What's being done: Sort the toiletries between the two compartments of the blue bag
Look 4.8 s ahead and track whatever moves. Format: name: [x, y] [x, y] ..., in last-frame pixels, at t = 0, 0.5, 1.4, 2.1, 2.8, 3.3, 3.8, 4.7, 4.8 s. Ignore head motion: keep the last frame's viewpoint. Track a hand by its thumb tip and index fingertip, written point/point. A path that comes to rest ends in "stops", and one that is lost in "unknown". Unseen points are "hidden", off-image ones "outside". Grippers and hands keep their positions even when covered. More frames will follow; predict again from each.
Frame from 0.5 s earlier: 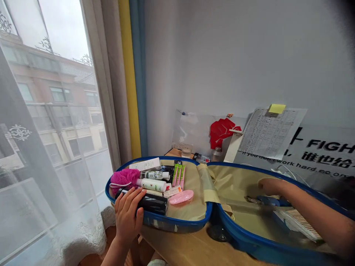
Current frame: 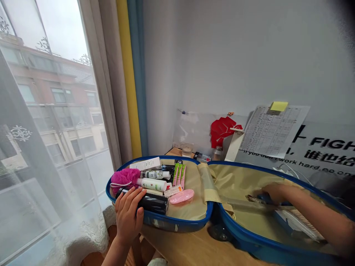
small blue bottle: [266, 198] [246, 168] hidden [141, 186] [154, 193] stops
right hand: [256, 173]/[257, 173] [245, 159]/[247, 162] [152, 190]/[151, 191] [147, 191]/[141, 185] [163, 171]/[156, 172] [234, 182]/[238, 184] [239, 194]/[241, 192] [176, 173]/[177, 171] [174, 171]/[176, 169]

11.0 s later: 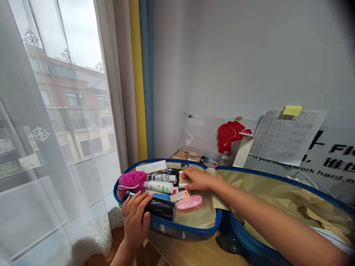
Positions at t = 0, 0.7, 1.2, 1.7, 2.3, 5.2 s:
square white and blue box: [333, 239] [333, 239] [302, 234] [290, 208] [188, 178] [178, 170]
left hand: [146, 210]/[151, 196] [147, 210]/[151, 197] [146, 210]/[151, 197] [147, 210]/[152, 196] [147, 210]/[151, 196] [173, 171]/[167, 166]
right hand: [183, 187]/[183, 180] [229, 178]/[225, 173] [288, 224]/[283, 213] [281, 196]/[272, 181] [190, 189]/[180, 163] outside

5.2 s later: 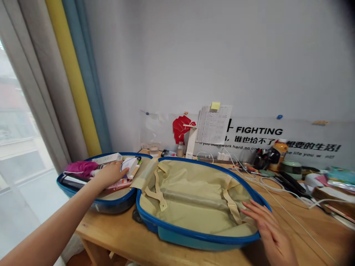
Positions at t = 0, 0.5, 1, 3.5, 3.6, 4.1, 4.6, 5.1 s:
pack of cotton swabs: [133, 171] [133, 171] [133, 171] [133, 171] [133, 171] [135, 168] [183, 178] [221, 218]
square white and blue box: [128, 165] [129, 164] [214, 214] stops
left hand: [127, 168]/[123, 165] [130, 167]/[123, 165] [202, 226]/[208, 200] [115, 169]/[116, 165] [118, 167]/[118, 164] [137, 174]/[129, 166] [179, 191]/[185, 168] [211, 216]/[231, 212]
right hand: [257, 223]/[241, 211] [257, 224]/[242, 215] [258, 224]/[243, 217] [304, 249]/[291, 227] [269, 238]/[256, 218] [255, 234]/[241, 217] [256, 237]/[240, 220] [255, 234]/[240, 220]

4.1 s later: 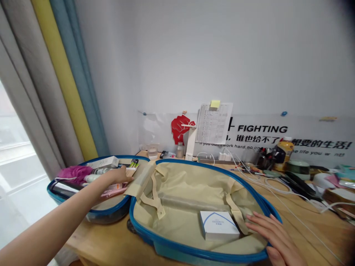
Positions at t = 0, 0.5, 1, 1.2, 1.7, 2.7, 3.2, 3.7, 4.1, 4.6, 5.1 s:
pack of cotton swabs: [130, 172] [180, 183] [224, 227] [229, 228] [227, 221] stops
long white carton: [103, 163] [103, 163] [103, 163] [103, 163] [103, 163] [110, 161] [114, 150] [181, 180] [187, 206] [184, 212] [192, 211]
left hand: [133, 179]/[125, 170] [176, 198]/[183, 171] [212, 225]/[234, 220] [213, 226]/[244, 223] [190, 186]/[205, 180] [111, 162]/[111, 157] [116, 152]/[113, 148] [176, 182]/[183, 164] [185, 216]/[194, 193] [185, 225]/[193, 202] [197, 221]/[200, 201]

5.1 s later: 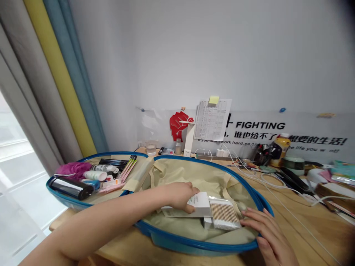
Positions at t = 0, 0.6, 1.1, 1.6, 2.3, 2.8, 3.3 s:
long white carton: [189, 205] [185, 207] [181, 206] stops
black cylindrical bottle: [71, 188] [71, 188] [71, 188] [74, 188] [76, 187] [153, 188] [182, 221]
left hand: [193, 214]/[197, 195] [187, 217]/[193, 196] [95, 173]/[108, 167] [61, 192]/[87, 179] [67, 190]/[86, 180] [156, 198]/[167, 166] [184, 236]/[188, 207]

